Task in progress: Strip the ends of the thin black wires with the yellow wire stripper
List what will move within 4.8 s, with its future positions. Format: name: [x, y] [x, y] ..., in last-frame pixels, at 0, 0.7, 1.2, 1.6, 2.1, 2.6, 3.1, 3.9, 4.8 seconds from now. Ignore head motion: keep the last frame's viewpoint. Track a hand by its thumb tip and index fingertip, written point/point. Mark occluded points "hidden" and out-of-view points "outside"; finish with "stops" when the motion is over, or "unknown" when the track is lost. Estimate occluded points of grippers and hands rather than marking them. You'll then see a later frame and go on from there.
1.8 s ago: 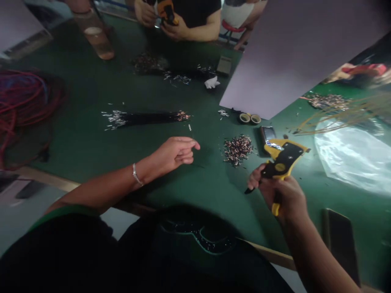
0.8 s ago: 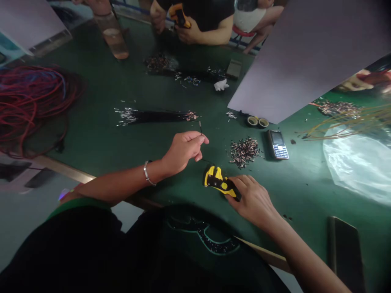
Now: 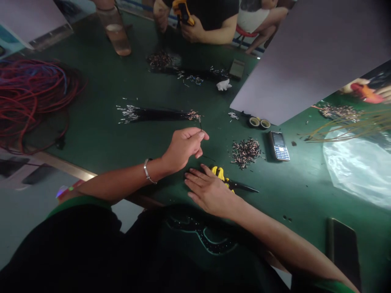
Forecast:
yellow and black wire stripper: [227, 182] [227, 182] [227, 182] [227, 182] [228, 186] [247, 179] [262, 176] [260, 200] [253, 194]
thin black wire with white tip: [202, 131] [205, 135] [214, 158] [210, 156] [202, 148] [200, 146] [202, 149] [220, 157] [215, 154]
left hand: [206, 134]/[208, 140] [210, 138]/[213, 144] [219, 162]/[221, 166] [219, 169]/[218, 169] [214, 157]/[212, 159] [214, 153]/[210, 155] [216, 157]/[215, 159] [231, 177]/[228, 177] [225, 175]/[223, 174]
right hand: [192, 192]/[187, 180] [217, 167]/[212, 169] [226, 166]/[224, 173] [229, 164]/[230, 172] [232, 196]/[233, 180] [246, 188]/[242, 178] [248, 196]/[245, 177] [253, 226]/[237, 204] [251, 221]/[233, 203]

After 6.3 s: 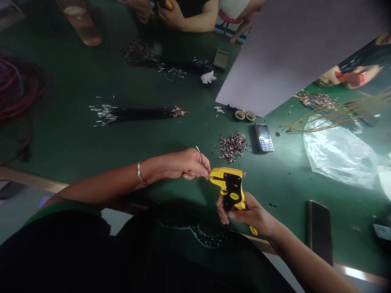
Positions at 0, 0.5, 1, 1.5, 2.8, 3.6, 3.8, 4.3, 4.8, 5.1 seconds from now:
yellow and black wire stripper: [234, 195] [235, 199] [234, 201] [239, 191] [250, 183] [247, 172] [236, 175] [226, 181] [219, 184] [218, 183]
thin black wire with white tip: [202, 159] [203, 161] [203, 162] [203, 159] [205, 144] [211, 132] [215, 133] [209, 140] [207, 144] [206, 146]
left hand: [210, 179]/[210, 175] [210, 180]/[211, 178] [208, 181]/[209, 181] [212, 175]/[210, 176] [208, 153]/[214, 144] [210, 141]/[214, 140] [212, 136]/[215, 138] [208, 144]/[210, 146] [206, 146]/[207, 149] [206, 146]/[206, 149]
right hand: [230, 215]/[221, 207] [227, 216]/[224, 213] [225, 213]/[227, 212] [230, 212]/[230, 209] [238, 201]/[239, 198] [237, 189]/[237, 186] [227, 193]/[227, 190] [218, 202]/[219, 196] [214, 203]/[214, 198] [213, 203]/[212, 198]

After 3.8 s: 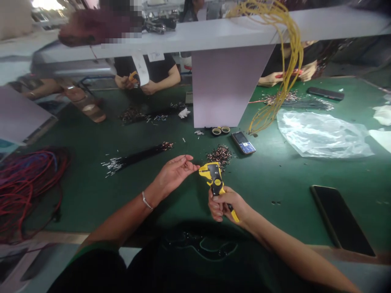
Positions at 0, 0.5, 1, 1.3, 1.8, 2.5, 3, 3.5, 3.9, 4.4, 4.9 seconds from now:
yellow and black wire stripper: [218, 182] [212, 191] [209, 195] [208, 195] [210, 193] [211, 192] [208, 195] [208, 193] [209, 194] stops
thin black wire with white tip: [189, 155] [189, 161] [190, 165] [190, 166] [191, 165] [193, 166] [188, 164] stops
left hand: [187, 159]/[190, 159] [189, 165]/[190, 166] [190, 167]/[191, 169] [190, 166]/[190, 169] [191, 168]/[191, 171] [192, 167]/[193, 171] [190, 167]/[190, 170] stops
right hand: [214, 200]/[214, 198] [209, 211]/[210, 206] [208, 214]/[207, 209] [208, 214]/[207, 210] [211, 214]/[209, 210] [210, 212]/[209, 207] [211, 215]/[208, 208] stops

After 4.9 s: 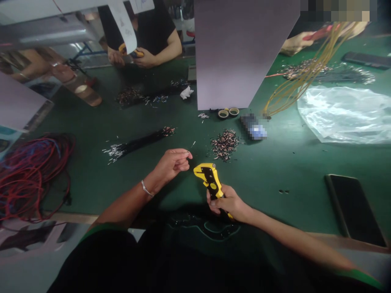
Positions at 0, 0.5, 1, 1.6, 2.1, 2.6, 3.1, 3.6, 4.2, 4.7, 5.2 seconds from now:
yellow and black wire stripper: [213, 186] [213, 185] [217, 180] [208, 188] [206, 189] [206, 189] [206, 189] [206, 188] [216, 171] [232, 155] [235, 151]
thin black wire with white tip: [189, 153] [190, 153] [184, 149] [171, 139] [185, 137] [189, 140] [187, 149] [194, 148] [191, 142] [196, 147] [186, 146]
left hand: [190, 156]/[191, 158] [191, 156]/[191, 159] [186, 151]/[185, 153] [176, 142]/[177, 146] [187, 141]/[190, 146] [194, 144]/[198, 146] [206, 165]/[206, 166] [196, 153]/[196, 155] [191, 144]/[191, 146] [196, 149]/[197, 150] [202, 153]/[202, 156]
right hand: [212, 205]/[211, 199] [212, 203]/[211, 197] [214, 197]/[215, 192] [216, 194]/[212, 184] [209, 181]/[207, 174] [211, 166]/[210, 169] [217, 161]/[218, 165] [211, 184]/[209, 175] [222, 180]/[220, 168] [235, 168]/[230, 159] [238, 178]/[227, 159]

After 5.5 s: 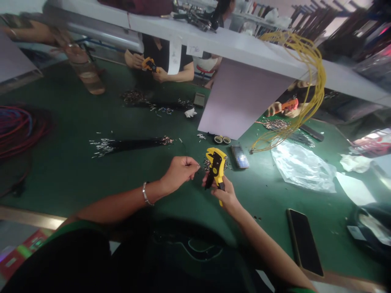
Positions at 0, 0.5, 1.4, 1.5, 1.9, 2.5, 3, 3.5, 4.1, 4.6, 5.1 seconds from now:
yellow and black wire stripper: [216, 170] [209, 169] [209, 170] [209, 170] [209, 171] [210, 170] [219, 168] [222, 181] [219, 183] stops
thin black wire with white tip: [186, 157] [192, 158] [192, 159] [191, 159] [193, 159] [193, 158] [182, 148] [187, 153] [190, 154] stops
left hand: [199, 167]/[198, 169] [198, 169]/[202, 174] [196, 173]/[197, 179] [196, 173]/[197, 179] [198, 172]/[196, 180] [203, 170]/[201, 175] [195, 158]/[195, 158] [199, 165]/[200, 165] [200, 167]/[202, 168] stops
right hand: [212, 192]/[208, 175] [205, 188]/[201, 178] [208, 185]/[209, 170] [207, 185]/[208, 171] [207, 184]/[208, 174] [207, 182]/[207, 177] [214, 187]/[211, 176] [220, 205]/[211, 189] [217, 206]/[209, 193] [215, 206]/[211, 195] [213, 205]/[213, 201]

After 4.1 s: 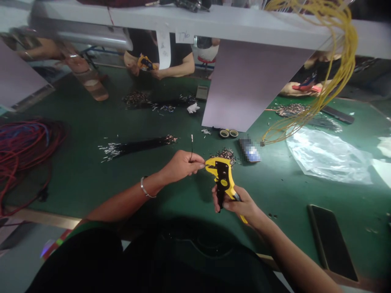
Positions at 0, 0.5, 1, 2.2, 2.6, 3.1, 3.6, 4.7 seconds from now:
left hand: [204, 166]/[206, 166] [204, 167]/[205, 168] [203, 167]/[205, 169] [201, 162]/[200, 165] [199, 158]/[200, 161] [198, 157]/[201, 160] [201, 161]/[204, 164] [202, 164]/[205, 167]
right hand: [223, 207]/[215, 192] [222, 206]/[217, 195] [219, 205]/[220, 201] [217, 196]/[220, 194] [218, 196]/[218, 187] [221, 203]/[215, 187] [218, 202]/[213, 188] [215, 198]/[214, 194]

